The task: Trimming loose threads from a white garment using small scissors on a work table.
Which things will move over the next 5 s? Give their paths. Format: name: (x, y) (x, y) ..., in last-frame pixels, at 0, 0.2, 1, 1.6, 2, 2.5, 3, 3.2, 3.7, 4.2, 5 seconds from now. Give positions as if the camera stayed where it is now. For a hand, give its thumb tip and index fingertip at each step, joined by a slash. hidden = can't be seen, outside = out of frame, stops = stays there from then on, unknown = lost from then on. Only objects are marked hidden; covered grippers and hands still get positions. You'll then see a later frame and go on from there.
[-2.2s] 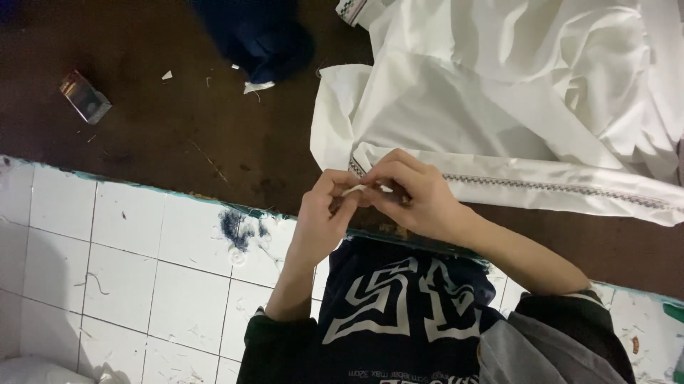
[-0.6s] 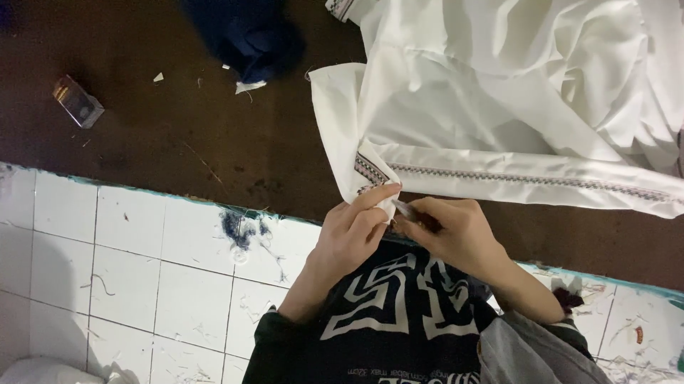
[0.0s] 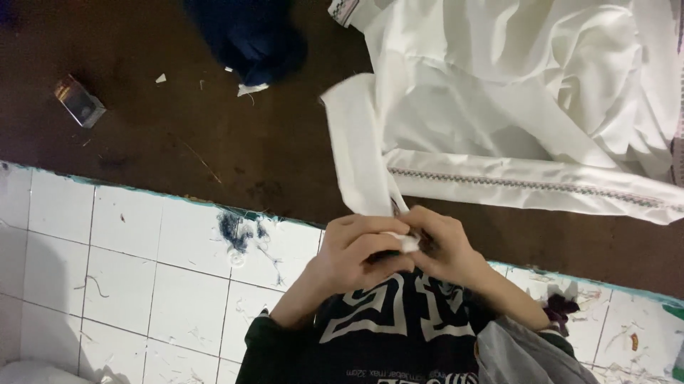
white garment with embroidered trim: (497, 107) (523, 107) (560, 84) outside (447, 20) (454, 58) (470, 87) (465, 88) (456, 91) (469, 90) (466, 79)
small thread scissors: (423, 239) (508, 288) (651, 228) outside outside outside (516, 229) (466, 206) (487, 205) (512, 200) (474, 205)
left hand: (414, 260)/(407, 241) (397, 192)/(395, 166) (529, 54)/(516, 63) outside (428, 118)/(434, 122) (472, 160)/(478, 155) (442, 178)/(447, 182) (438, 184)/(438, 182) (422, 184)/(433, 161) (445, 196)/(456, 195) (445, 158)/(443, 168)
right hand: (398, 248)/(397, 218) (462, 289)/(452, 277) (630, 193)/(646, 224) outside (679, 209)/(678, 209) outside (486, 220)/(505, 203) (449, 196)/(453, 188) (464, 192)/(461, 190) (487, 187)/(479, 191) (463, 206)/(480, 198)

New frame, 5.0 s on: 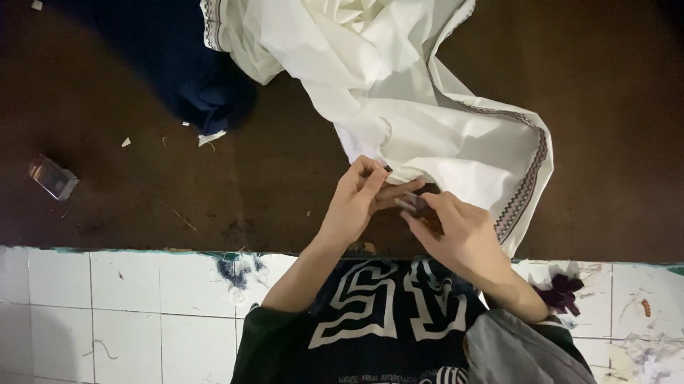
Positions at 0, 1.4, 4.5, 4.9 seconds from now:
white garment with embroidered trim: (385, 96) (390, 102) (354, 43) (407, 102)
small thread scissors: (418, 208) (424, 210) hidden (554, 212)
left hand: (384, 170)/(385, 178) (393, 181)/(392, 190) (232, 20)/(235, 9) (341, 208)/(333, 204)
right hand: (408, 211)/(421, 201) (411, 221)/(427, 209) outside (540, 204)/(529, 192)

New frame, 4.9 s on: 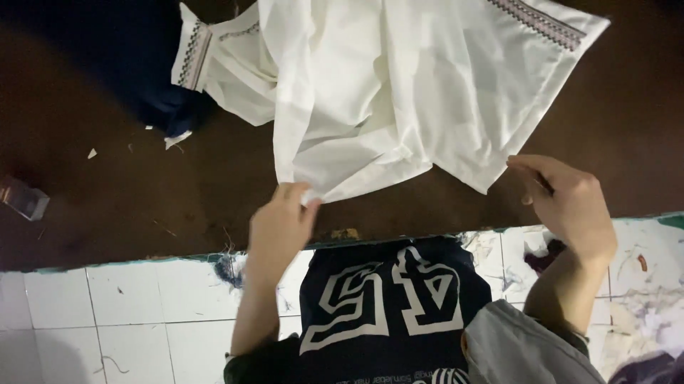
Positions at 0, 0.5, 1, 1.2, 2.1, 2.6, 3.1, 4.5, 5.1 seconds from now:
white garment with embroidered trim: (379, 85) (385, 85) (394, 87) (391, 86) (386, 75) (386, 74) (381, 73) (387, 78) (387, 76)
small thread scissors: (540, 181) (481, 193) (440, 200) (435, 199) (431, 205) (423, 204) (425, 214) (428, 208) (416, 212)
left hand: (325, 202)/(317, 198) (391, 174)/(370, 158) (411, 194)/(411, 182) (409, 194)/(411, 189) (396, 183)/(398, 183) (398, 193)/(400, 190) (400, 199)/(404, 196) (387, 189)/(393, 187) (393, 195)/(399, 192)
right hand: (525, 174)/(513, 164) (464, 190)/(464, 176) (416, 198)/(424, 178) (410, 196)/(418, 183) (426, 212)/(433, 197) (418, 213)/(418, 202) (404, 212)/(413, 197) (417, 212)/(419, 217) (407, 216)/(419, 205)

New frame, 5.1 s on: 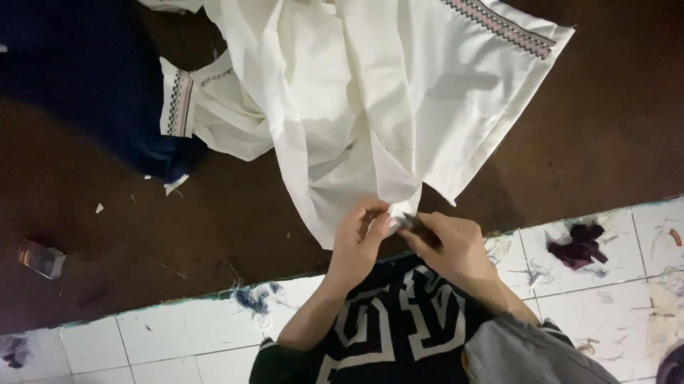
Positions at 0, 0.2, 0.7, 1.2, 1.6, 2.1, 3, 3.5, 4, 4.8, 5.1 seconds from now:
white garment with embroidered trim: (363, 96) (360, 95) (367, 108) (363, 83) (344, 81) (324, 56) (334, 41) (344, 43) (337, 53) (340, 54) (340, 58)
small thread scissors: (415, 225) (435, 225) (453, 233) (480, 66) (561, 108) (414, 3) outside (462, 135) (478, 163) (480, 164) (459, 147)
left hand: (386, 213)/(393, 208) (382, 213)/(387, 208) (441, 256)/(432, 260) (381, 121)/(368, 99) (287, 111)/(266, 100) (296, 53)/(266, 18) (299, 122)/(294, 117) (335, 126)/(330, 121) (373, 132)/(368, 123) (357, 102)/(358, 107) (359, 105)/(359, 106)
right hand: (406, 230)/(417, 218) (420, 230)/(428, 218) (436, 240)/(446, 254) (495, 87)/(493, 56) (564, 113)/(574, 109) (414, 19)/outside outside (471, 135)/(452, 109) (482, 165)/(466, 142) (495, 170)/(473, 139) (462, 157)/(455, 126)

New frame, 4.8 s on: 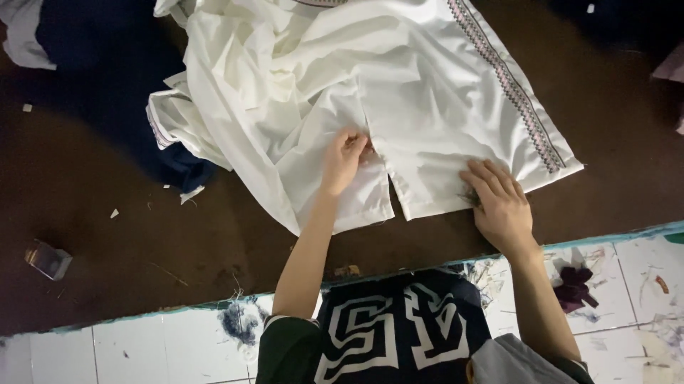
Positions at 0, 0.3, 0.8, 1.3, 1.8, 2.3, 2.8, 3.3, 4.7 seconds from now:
white garment with embroidered trim: (353, 96) (353, 100) (353, 100) (351, 102) (352, 100) (356, 103) (353, 107) (353, 103) (362, 122)
small thread scissors: (471, 195) (453, 180) (383, 157) (383, 158) (388, 159) (386, 151) (407, 132) (420, 114) (401, 227)
left hand: (365, 136)/(365, 141) (366, 139)/(366, 140) (366, 141)/(368, 143) (361, 141)/(367, 143) (356, 139)/(362, 145) (360, 141)/(365, 146) (369, 144)/(371, 145) (377, 141)/(374, 141) (377, 223)/(376, 223)
right hand: (485, 201)/(465, 173) (456, 189)/(450, 162) (385, 166)/(402, 166) (386, 165)/(402, 169) (386, 166)/(399, 168) (384, 158)/(400, 160) (398, 136)/(409, 140) (411, 115)/(418, 125) (405, 238)/(408, 222)

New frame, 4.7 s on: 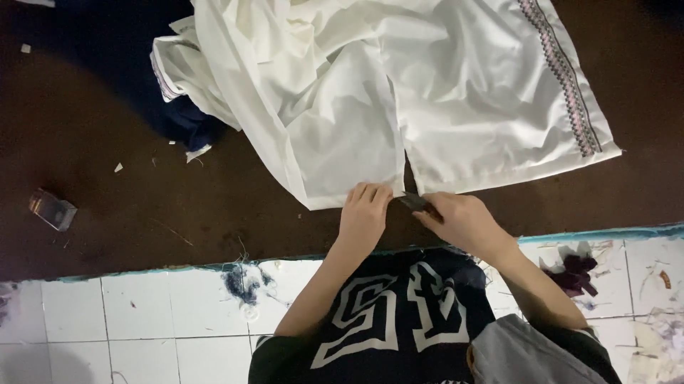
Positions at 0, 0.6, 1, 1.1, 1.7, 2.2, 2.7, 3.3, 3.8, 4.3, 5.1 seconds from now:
white garment with embroidered trim: (385, 85) (380, 93) (375, 92) (375, 92) (379, 82) (375, 79) (383, 68) (380, 85) (374, 85) (373, 88) (377, 84)
small thread scissors: (416, 203) (410, 204) (451, 186) (468, 161) (446, 193) (513, 168) (558, 192) (465, 206) (492, 144) (497, 144) (503, 141)
left hand: (390, 197)/(389, 196) (393, 197)/(391, 199) (424, 220)/(420, 218) (467, 267)/(463, 258) (375, 181)/(367, 184) (399, 224)/(394, 203) (360, 200)/(359, 200) (365, 208)/(367, 207) (343, 160)/(335, 148) (404, 174)/(402, 170) (409, 169)/(407, 169)
right hand: (419, 214)/(424, 198) (414, 217)/(419, 204) (443, 195)/(442, 182) (457, 179)/(463, 159) (435, 203)/(449, 183) (505, 169)/(513, 154) (566, 194)/(557, 190) (483, 196)/(470, 190) (483, 151)/(488, 143) (489, 144)/(493, 144) (494, 146)/(503, 137)

